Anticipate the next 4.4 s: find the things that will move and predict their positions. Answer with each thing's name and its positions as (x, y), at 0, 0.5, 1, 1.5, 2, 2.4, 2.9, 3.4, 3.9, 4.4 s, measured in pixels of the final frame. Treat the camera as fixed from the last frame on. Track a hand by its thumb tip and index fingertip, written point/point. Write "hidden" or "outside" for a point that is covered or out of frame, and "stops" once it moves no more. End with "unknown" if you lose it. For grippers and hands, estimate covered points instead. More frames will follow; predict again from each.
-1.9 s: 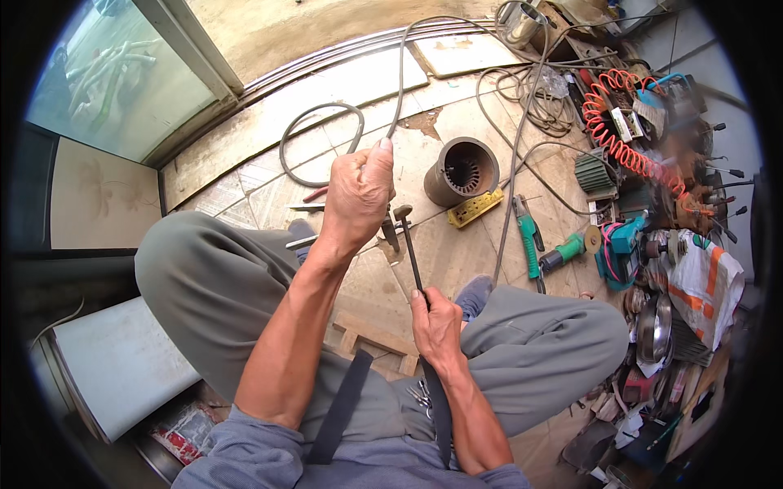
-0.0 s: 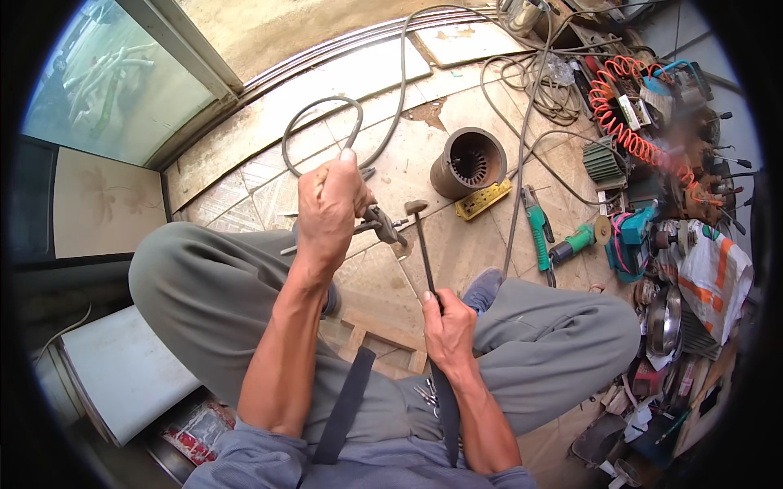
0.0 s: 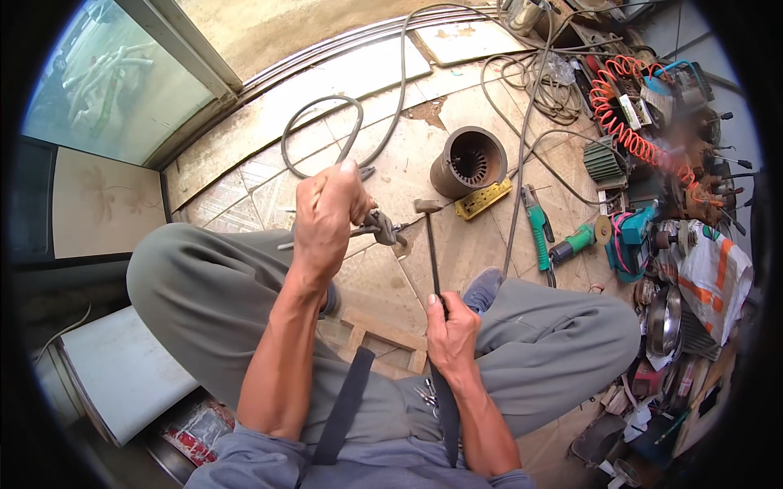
metal tap wrench with attached welding ground clamp: (380, 226) (394, 266) (396, 299) (407, 295) (407, 294) (405, 293) (410, 257) (379, 207) (413, 188) (457, 176)
chipping hammer with spring handle: (433, 259) (481, 272) (456, 311) (431, 326) (433, 321) (436, 320) (458, 314) (448, 308) (459, 308) (460, 305)
left hand: (347, 161)/(344, 212) (373, 346)/(353, 366) (404, 414)/(383, 414) (431, 397)/(413, 398) (431, 393)/(415, 397) (429, 397)/(411, 396) (374, 304)/(375, 335) (311, 109)/(316, 132) (402, 68)/(402, 83) (461, 63)/(462, 75)
right hand: (432, 298)/(436, 305) (465, 301)/(452, 315) (446, 344)/(442, 352) (429, 369)/(432, 366) (430, 365)/(431, 362) (429, 362)/(431, 363) (444, 349)/(440, 356) (431, 346)/(434, 347) (442, 344)/(440, 348) (441, 342)/(441, 345)

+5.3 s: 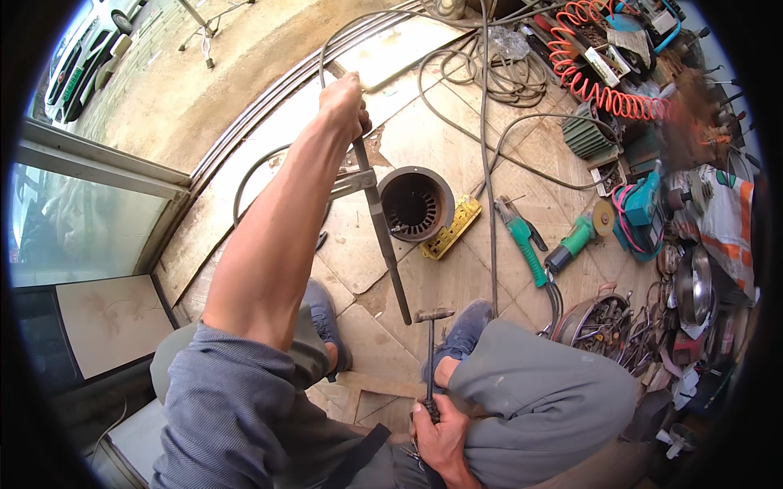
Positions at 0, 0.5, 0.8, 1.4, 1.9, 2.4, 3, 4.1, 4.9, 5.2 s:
metal tap wrench with attached welding ground clamp: (378, 222) (389, 226) (399, 224) (402, 223) (404, 224) (406, 222) (404, 223) (403, 224) (402, 224) (391, 220)
chipping hammer with spring handle: (431, 364) (451, 294) (442, 280) (476, 282) (445, 285) (435, 275) (444, 279) (454, 295) (458, 285) (466, 282)
left hand: (352, 76)/(356, 91) (366, 88)/(373, 102) (375, 89)/(380, 109) (378, 90)/(383, 110) (379, 88)/(383, 112) (378, 90)/(384, 113) (374, 92)/(379, 112) (371, 93)/(379, 112) (368, 94)/(377, 113) (371, 94)/(371, 104)
right hand: (416, 404)/(419, 403) (430, 336)/(438, 332) (429, 324)/(436, 320) (453, 319)/(456, 320) (438, 315)/(437, 334) (436, 309)/(438, 326) (437, 310)/(440, 325) (433, 313)/(435, 322) (439, 313)/(438, 324) (445, 313)/(440, 325)

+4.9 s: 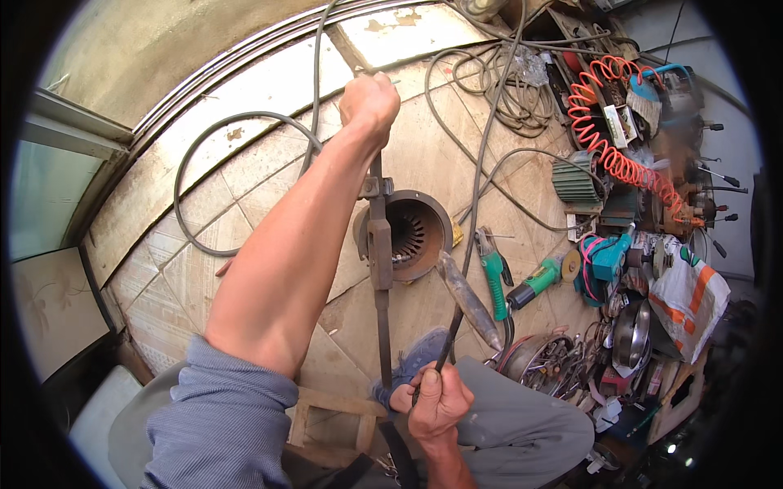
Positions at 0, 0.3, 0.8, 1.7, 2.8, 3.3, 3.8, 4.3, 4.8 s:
metal tap wrench with attached welding ground clamp: (379, 244) (372, 243) (369, 252) (623, 465) (366, 372) (327, 338) (313, 317) (382, 259) (407, 228)
chipping hammer with spring handle: (449, 340) (456, 336) (447, 336) (489, 364) (399, 370) (364, 363) (432, 358) (467, 362) (471, 350)
left hand: (376, 78)/(378, 103) (382, 80)/(381, 94) (392, 54)/(390, 81) unknown
right hand: (429, 370)/(422, 376) (433, 369)/(422, 375) (420, 367)/(412, 382) (454, 395)/(439, 403) (355, 413)/(370, 407) (332, 406)/(351, 401) (387, 393)/(404, 397) (421, 393)/(433, 399) (424, 378)/(434, 389)

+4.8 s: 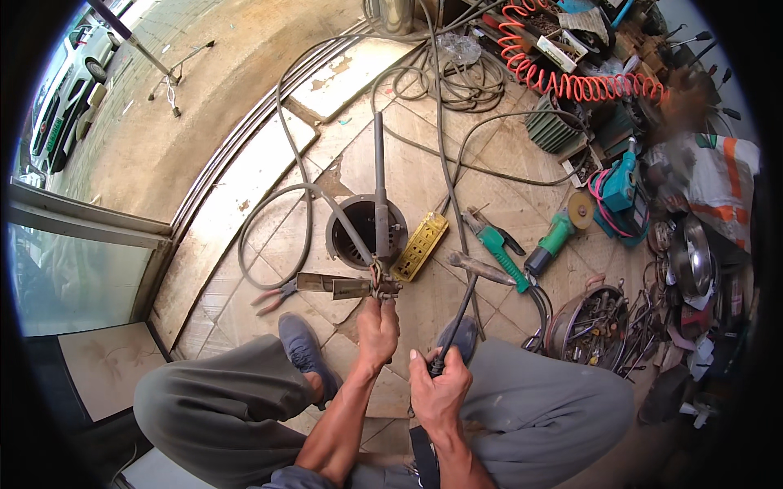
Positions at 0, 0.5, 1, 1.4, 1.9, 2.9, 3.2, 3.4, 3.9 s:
chipping hammer with spring handle: (459, 318) (445, 310) (448, 309) (451, 309) (447, 286) (435, 282) (432, 280) (421, 280) (440, 278)
left hand: (388, 299)/(392, 307) (393, 301)/(398, 315) (399, 300)/(398, 308) (397, 302)/(397, 313) (399, 312)/(396, 325) (396, 311)/(397, 322) (396, 312)/(397, 314) (397, 315)/(398, 317) (391, 309)/(394, 318)
right hand: (416, 353)/(430, 364) (411, 347)/(421, 356) (412, 346)/(419, 352) (414, 344)/(421, 352) (415, 320)/(418, 328) (415, 314)/(414, 318) (413, 312)/(414, 317) (411, 311)/(413, 316) (422, 312)/(420, 317)

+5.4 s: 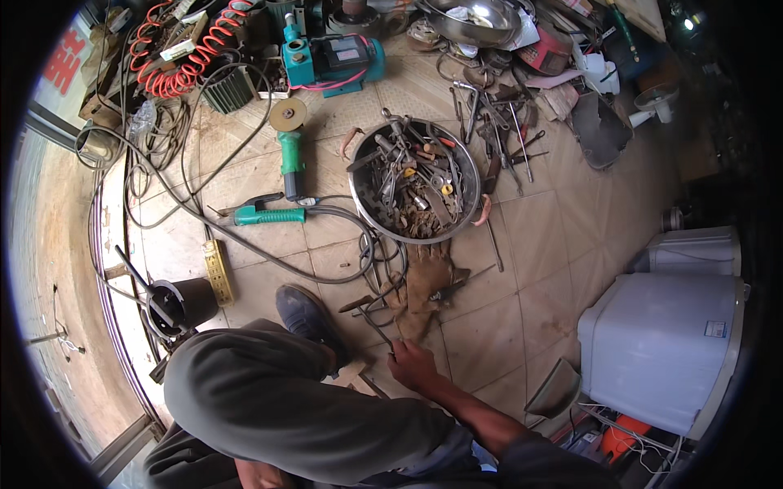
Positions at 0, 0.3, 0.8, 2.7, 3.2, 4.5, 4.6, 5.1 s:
metal tap wrench with attached welding ground clamp: (157, 306) (162, 303) (175, 301) (193, 291) (192, 294) (184, 295) (184, 292) (193, 294)
chipping hammer with spring handle: (379, 333) (385, 334) (393, 277) hidden hidden outside outside (198, 306)
brown leather work glove: (426, 284) (426, 284) (433, 293) (179, 281) (183, 290) stops
left hand: (207, 347)/(219, 352) (212, 348)/(224, 353) (216, 332)/(227, 337) (235, 330)/(247, 333) (234, 332)/(240, 333) (226, 324)/(236, 327) (226, 324)/(235, 326) (235, 329)/(247, 335)
right hand: (391, 357)/(398, 352) (397, 343)/(406, 333) (440, 281)/(443, 273) (205, 292)/(190, 287) (344, 311)/(355, 304) (174, 85)/(191, 80) (139, 119)/(162, 112) (203, 346)/(217, 342)

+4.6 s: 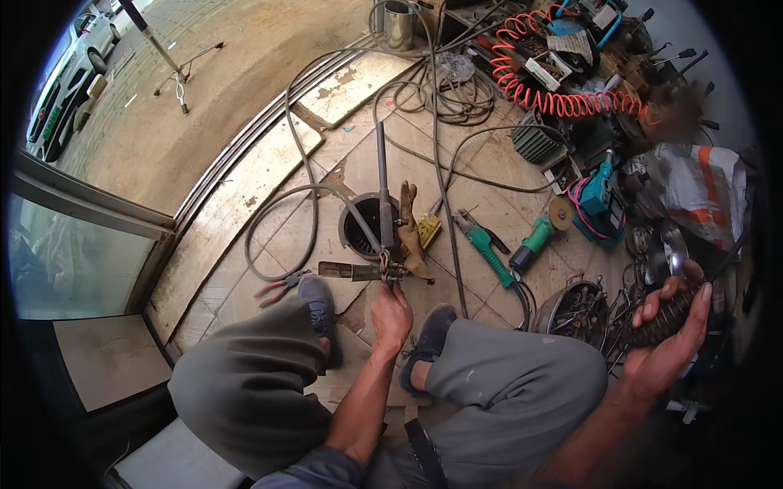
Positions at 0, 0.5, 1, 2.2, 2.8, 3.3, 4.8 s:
chipping hammer with spring handle: (727, 260) (420, 264) (415, 264) (419, 259) (469, 270) (514, 308) (479, 279)
left hand: (395, 286)/(391, 292) (398, 298)/(396, 309) (404, 304)/(402, 316) (403, 305)/(401, 319) (402, 302)/(401, 314) (401, 303)/(401, 315) (402, 291)/(405, 302)
right hand: (687, 290)/(671, 268) (410, 303)/(416, 310) (410, 297)/(416, 306) (416, 295)/(421, 303) (430, 303)/(433, 306) (432, 304)/(435, 305) (462, 298)/(451, 316)

